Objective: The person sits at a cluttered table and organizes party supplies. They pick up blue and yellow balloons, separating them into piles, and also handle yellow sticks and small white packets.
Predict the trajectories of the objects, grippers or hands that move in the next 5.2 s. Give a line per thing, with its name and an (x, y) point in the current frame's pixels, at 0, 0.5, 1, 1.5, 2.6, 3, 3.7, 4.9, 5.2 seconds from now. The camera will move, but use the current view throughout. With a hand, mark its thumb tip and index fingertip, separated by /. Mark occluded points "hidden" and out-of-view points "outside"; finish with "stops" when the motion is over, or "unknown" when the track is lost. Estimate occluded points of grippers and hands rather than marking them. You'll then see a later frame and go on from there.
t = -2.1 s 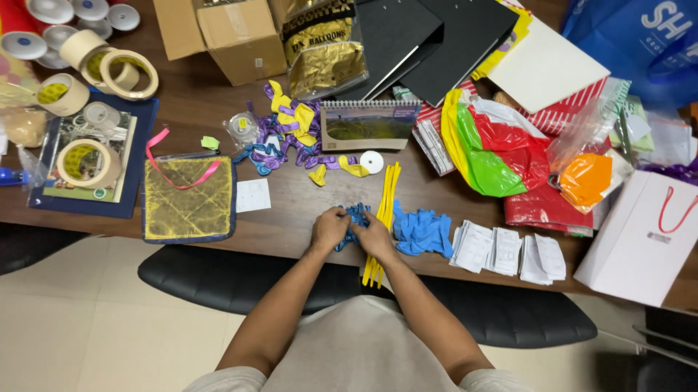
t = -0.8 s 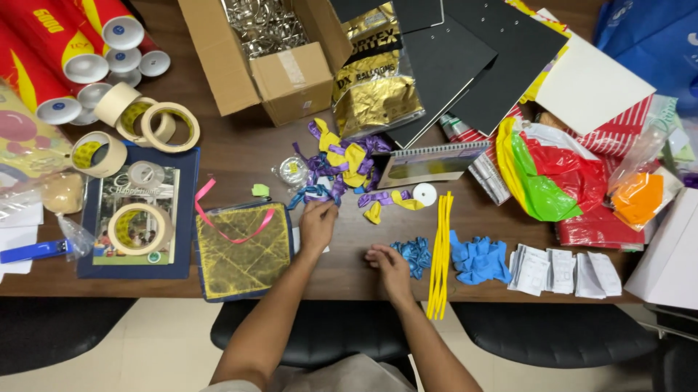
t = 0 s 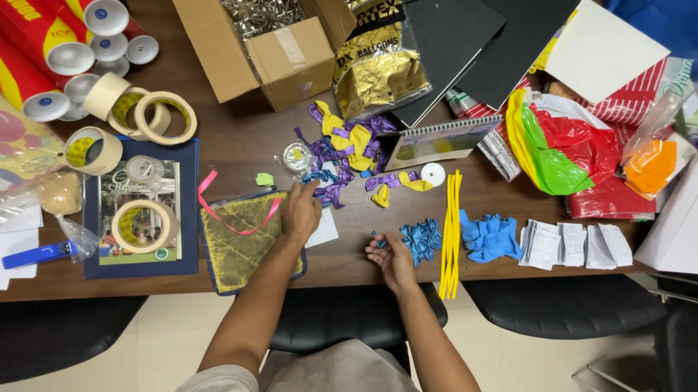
metallic blue balloon: (380, 241) (365, 236) (366, 226) (363, 256) hidden hidden hidden hidden hidden
metallic blue balloon: (311, 199) (317, 203) (345, 218) (356, 244) hidden hidden hidden hidden hidden
metallic blue balloon: hidden (320, 183) (320, 183) (320, 183) (320, 183) (320, 183) hidden (332, 252) (347, 247)
left hand: (317, 202)/(316, 183) (320, 204)/(319, 201) (348, 226)/(349, 220) (361, 251)/(368, 243) (425, 246)/(426, 233) (398, 243)/(399, 235) (321, 189)/(314, 178) (331, 234)/(328, 232) (318, 213)/(324, 207)
right hand: (390, 235)/(379, 237) (367, 235)/(365, 217) (372, 230)/(370, 208) (364, 246)/(354, 236) (429, 261)/(437, 240) (421, 260)/(426, 239) (382, 264)/(381, 254) (339, 231)/(328, 233) (351, 236)/(344, 236)

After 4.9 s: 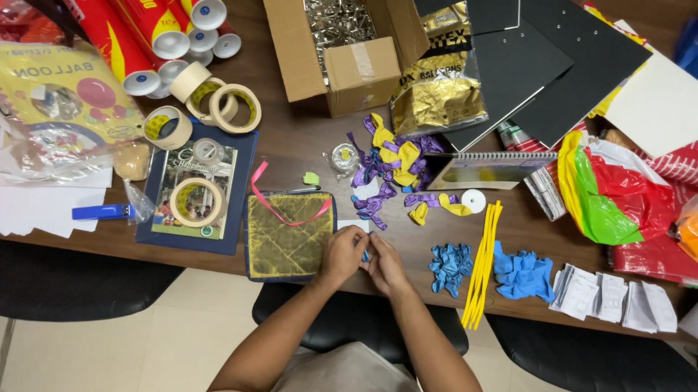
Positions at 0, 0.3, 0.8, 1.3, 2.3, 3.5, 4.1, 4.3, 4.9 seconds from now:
metallic blue balloon: (365, 255) (379, 253) (393, 259) (422, 255) hidden hidden hidden hidden hidden
metallic blue balloon: hidden hidden hidden (379, 251) (445, 275) hidden hidden hidden hidden
metallic blue balloon: hidden hidden hidden hidden hidden hidden (363, 190) (369, 234) (392, 257)
left hand: (367, 237)/(363, 234) (357, 215)/(364, 210) (350, 203)/(351, 203) (372, 246)/(372, 246) (438, 280)/(443, 271) (376, 176)/(375, 171) (363, 204)/(363, 201) (368, 234)/(369, 231) (353, 175)/(353, 172)
right hand: (375, 235)/(364, 235) (385, 243)/(377, 241) (399, 257)/(393, 249) (422, 250)/(423, 247) (456, 267)/(456, 261) (409, 261)/(408, 254) (384, 243)/(391, 225) (369, 241)/(369, 229) (385, 257)/(379, 256)

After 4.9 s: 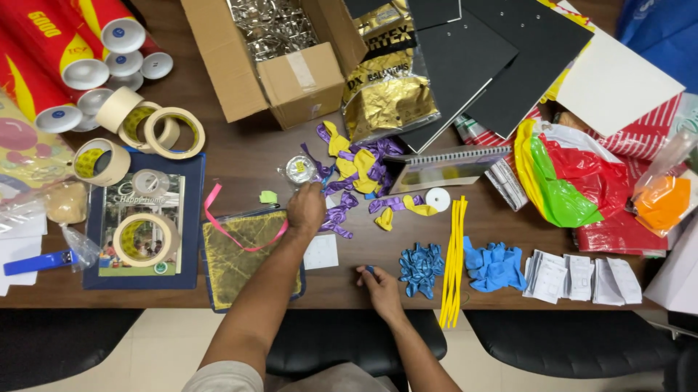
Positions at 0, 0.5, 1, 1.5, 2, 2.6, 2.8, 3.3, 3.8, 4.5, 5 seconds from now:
metallic blue balloon: (371, 271) (370, 290) (429, 275) hidden hidden hidden hidden hidden hidden hidden hidden
metallic blue balloon: (325, 181) (340, 240) (423, 296) hidden hidden hidden hidden hidden hidden hidden hidden
yellow balloon: (384, 219) (384, 219) (384, 219) (384, 219) (409, 266) (396, 276) (396, 278) (396, 273) (524, 309) (459, 288) (430, 294)
light blue balloon: hidden hidden hidden hidden hidden (373, 193) (369, 197) (373, 269) (506, 270) hidden hidden
left hand: (321, 192)/(321, 188) (335, 247)/(332, 242) (430, 295)/(428, 291) (401, 255)/(396, 240) (407, 277)/(405, 271) (374, 196)/(365, 195) (364, 202)/(361, 201) (360, 262)/(360, 259) (503, 277)/(505, 269) (462, 290)/(459, 284) (386, 260)/(388, 255)
right hand: (364, 272)/(358, 271) (377, 279)/(367, 278) (423, 277)/(426, 273) (431, 285)/(435, 263) (417, 275)/(408, 274) (399, 280)/(390, 274) (400, 283)/(391, 277) (406, 277)/(396, 274) (539, 315)/(524, 304) (472, 294)/(466, 288) (430, 270)/(427, 262)

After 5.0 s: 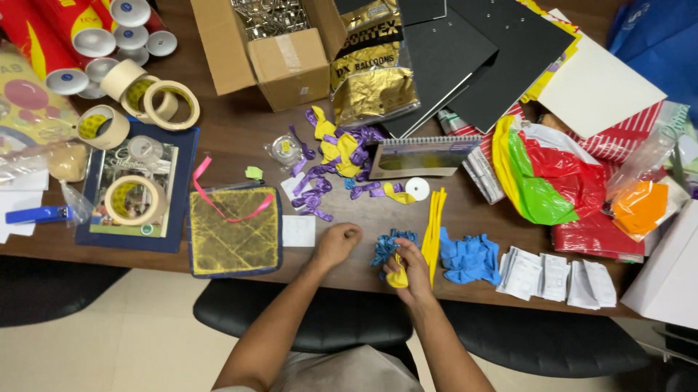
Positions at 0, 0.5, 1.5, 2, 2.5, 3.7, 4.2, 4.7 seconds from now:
yellow balloon: (398, 274) (325, 273) (290, 290) (267, 297) (295, 289) (359, 280) (354, 286) (355, 306)
yellow pot holder with blue trim: (234, 231) (228, 233) (262, 250) (180, 236) (129, 188) stops
white paper slip: (299, 231) (299, 231) (299, 231) (299, 231) (298, 249) (288, 219) (272, 204) (283, 206)
left hand: (360, 239)/(362, 235) (275, 251)/(268, 221) (233, 260)/(244, 244) (100, 263)/(106, 238) (276, 265)/(277, 246) (283, 215)/(281, 204) (267, 212)/(269, 188) (287, 215)/(281, 205)
right hand: (399, 250)/(397, 242) (325, 251)/(322, 245) (287, 260)/(273, 254) (268, 280)/(262, 262) (306, 269)/(293, 269) (361, 262)/(351, 263) (358, 266)/(350, 269) (360, 285)/(353, 287)

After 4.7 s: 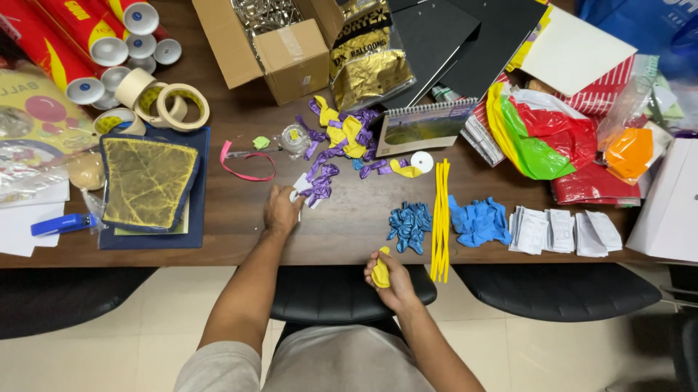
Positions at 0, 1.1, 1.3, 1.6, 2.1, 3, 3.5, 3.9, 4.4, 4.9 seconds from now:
yellow balloon: (381, 271) (358, 248) (356, 237) (410, 255) (522, 322) (581, 308) (559, 271) (637, 271) outside (630, 255)
white paper slip: (296, 197) (298, 254) (311, 269) (331, 277) (462, 311) (537, 276) (524, 234) (607, 239) (625, 231) (631, 225)
white paper slip: (303, 186) (303, 220) (322, 239) (373, 271) (501, 359) (582, 329) (566, 277) (649, 280) outside (631, 268)
left hand: (303, 200)/(295, 192) (295, 231)/(291, 229) (309, 245)/(307, 240) (323, 256)/(335, 226) (458, 294)/(474, 264) (532, 257)/(533, 250) (518, 217)/(518, 208) (605, 222)/(604, 213) (625, 220)/(625, 208) (583, 259)/(577, 253)
right hand: (382, 254)/(375, 257) (339, 247)/(341, 246) (333, 238)/(348, 240) (387, 263)/(404, 258) (494, 328)/(513, 329) (557, 306)/(576, 314) (543, 274)/(550, 274) (620, 276)/(625, 273) (689, 269)/outside (610, 262)/(626, 263)

